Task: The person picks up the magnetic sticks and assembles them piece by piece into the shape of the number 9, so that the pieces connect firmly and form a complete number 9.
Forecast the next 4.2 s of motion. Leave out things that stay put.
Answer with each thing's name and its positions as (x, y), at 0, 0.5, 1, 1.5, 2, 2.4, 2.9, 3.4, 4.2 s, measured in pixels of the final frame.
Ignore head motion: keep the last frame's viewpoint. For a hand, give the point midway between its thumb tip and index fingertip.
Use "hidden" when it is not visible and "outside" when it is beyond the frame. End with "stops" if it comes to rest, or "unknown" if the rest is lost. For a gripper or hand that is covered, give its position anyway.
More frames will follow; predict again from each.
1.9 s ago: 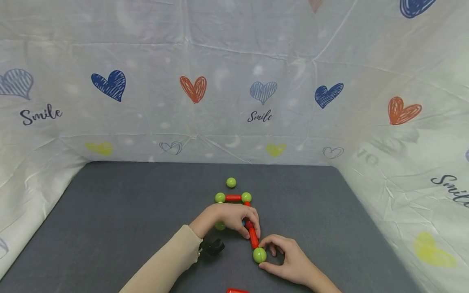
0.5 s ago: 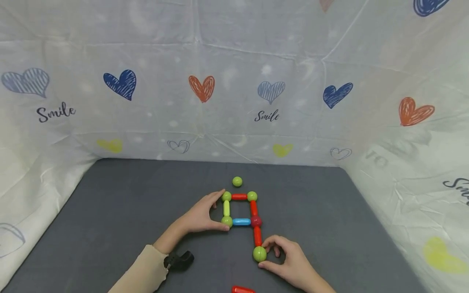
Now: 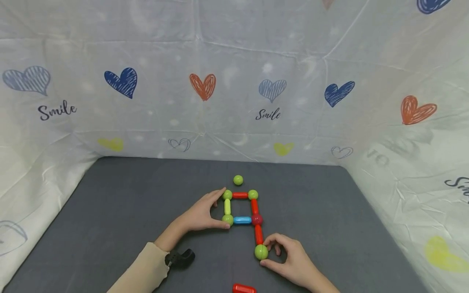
red magnetic stick: (245, 289) (245, 289) (245, 289) (245, 289) (245, 289) (245, 289) (244, 290) (244, 274) (243, 255)
left hand: (227, 206) (226, 206) (227, 207) (221, 196) (234, 236) (246, 284) (244, 291) (244, 274) (244, 257)
right hand: (260, 254) (264, 229) (249, 204) stops

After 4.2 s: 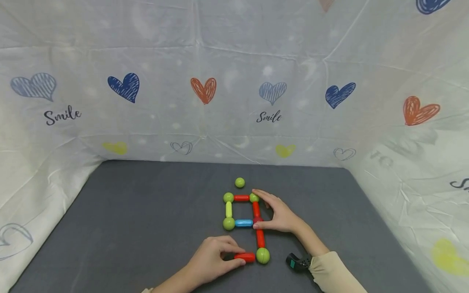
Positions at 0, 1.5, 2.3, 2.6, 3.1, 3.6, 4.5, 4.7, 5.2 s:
green magnetic ball: (240, 183) (240, 183) (240, 183) (240, 183) (239, 182) (235, 181) (220, 237) (224, 249) (224, 252)
left hand: (245, 260) (246, 256) (228, 184) (235, 181) (240, 182) (235, 181) (222, 237) (225, 250) (226, 254)

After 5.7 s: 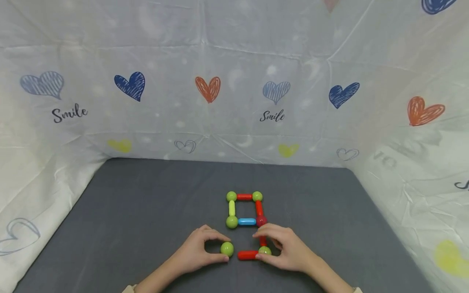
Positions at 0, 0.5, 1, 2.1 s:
right hand: (253, 246) (250, 258) stops

